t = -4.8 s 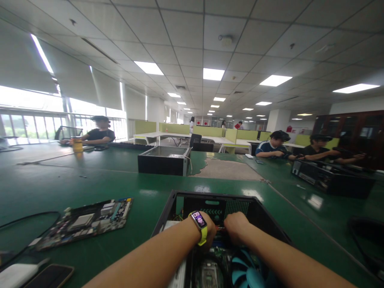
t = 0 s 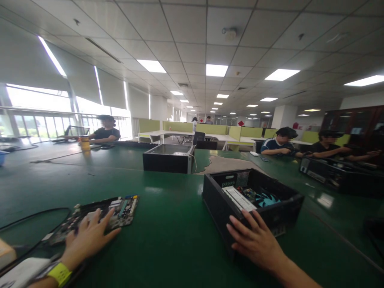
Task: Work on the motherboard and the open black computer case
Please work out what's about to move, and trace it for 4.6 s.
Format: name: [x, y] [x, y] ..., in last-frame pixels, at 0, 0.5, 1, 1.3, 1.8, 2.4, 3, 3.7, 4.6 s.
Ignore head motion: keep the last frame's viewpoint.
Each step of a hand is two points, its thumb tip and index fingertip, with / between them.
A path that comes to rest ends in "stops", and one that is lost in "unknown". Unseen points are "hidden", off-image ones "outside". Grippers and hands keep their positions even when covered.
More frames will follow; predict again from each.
open black computer case with teal fan: [252, 206] [253, 187] [255, 181] stops
loose motherboard: [96, 218] [102, 215] [142, 210] [187, 229] [208, 260] stops
left hand: [116, 226]/[111, 210] [104, 222]/[103, 217] [144, 224]/[143, 216] [189, 256]/[192, 238] unknown
right hand: [235, 243]/[228, 228] [244, 212]/[235, 197] [255, 205]/[251, 189] [241, 210]/[241, 194] [217, 239]/[217, 223] [222, 232]/[217, 230] [223, 232]/[218, 230] [222, 232]/[217, 227] [222, 227]/[221, 222]

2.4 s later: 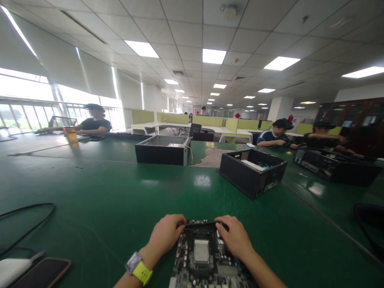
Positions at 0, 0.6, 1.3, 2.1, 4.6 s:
left hand: [183, 226]/[186, 227] [183, 224]/[186, 225] [183, 225]/[187, 223] [239, 279]/[240, 282] unknown
right hand: [219, 223]/[214, 221] [220, 223]/[215, 221] [219, 223]/[214, 218] [219, 218]/[218, 214] [250, 172]/[256, 168]

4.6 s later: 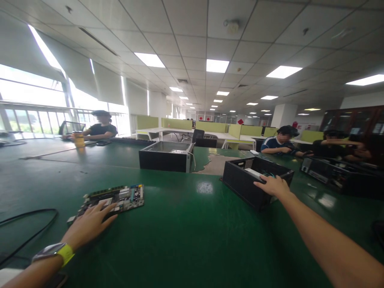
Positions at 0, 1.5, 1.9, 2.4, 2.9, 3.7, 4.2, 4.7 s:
open black computer case with teal fan: [258, 181] [273, 247] [241, 258] [229, 257] stops
right hand: [255, 182]/[261, 177] outside/[223, 260] [241, 253]/[245, 250] unknown

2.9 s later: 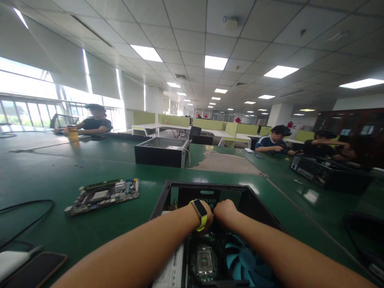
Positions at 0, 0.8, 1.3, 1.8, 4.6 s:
open black computer case with teal fan: [215, 242] [215, 242] [215, 242] [215, 242] [253, 192]
right hand: [223, 225]/[219, 218] [227, 228]/[222, 216] [229, 229]/[223, 217] [228, 228]/[223, 216] [229, 217]/[226, 207]

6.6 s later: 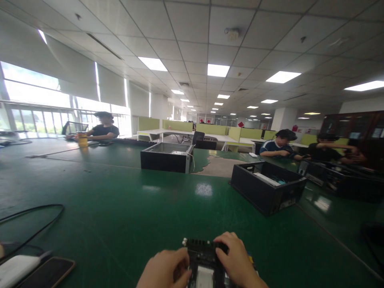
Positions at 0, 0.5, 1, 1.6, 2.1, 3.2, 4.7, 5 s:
loose motherboard: [210, 272] [210, 274] [210, 275] [210, 276] [211, 276] [210, 277] [204, 268] [177, 231]
left hand: [186, 276]/[186, 276] [189, 244]/[192, 243] [189, 244]/[193, 244] [188, 244]/[193, 245] [188, 244]/[192, 243] [187, 246]/[192, 245] outside [196, 253]/[198, 247]
right hand: [219, 249]/[214, 246] [224, 251]/[219, 249] [224, 250]/[218, 250] [224, 250]/[217, 249] [223, 251]/[216, 248] [223, 251]/[216, 249] [225, 222]/[225, 214] [248, 191]/[254, 184]

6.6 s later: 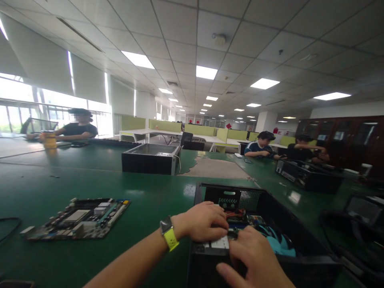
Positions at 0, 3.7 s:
open black computer case with teal fan: [252, 238] [213, 252]
left hand: [227, 236]/[229, 236] [202, 266]/[202, 248]
right hand: [220, 268]/[234, 268] [226, 241]/[219, 230]

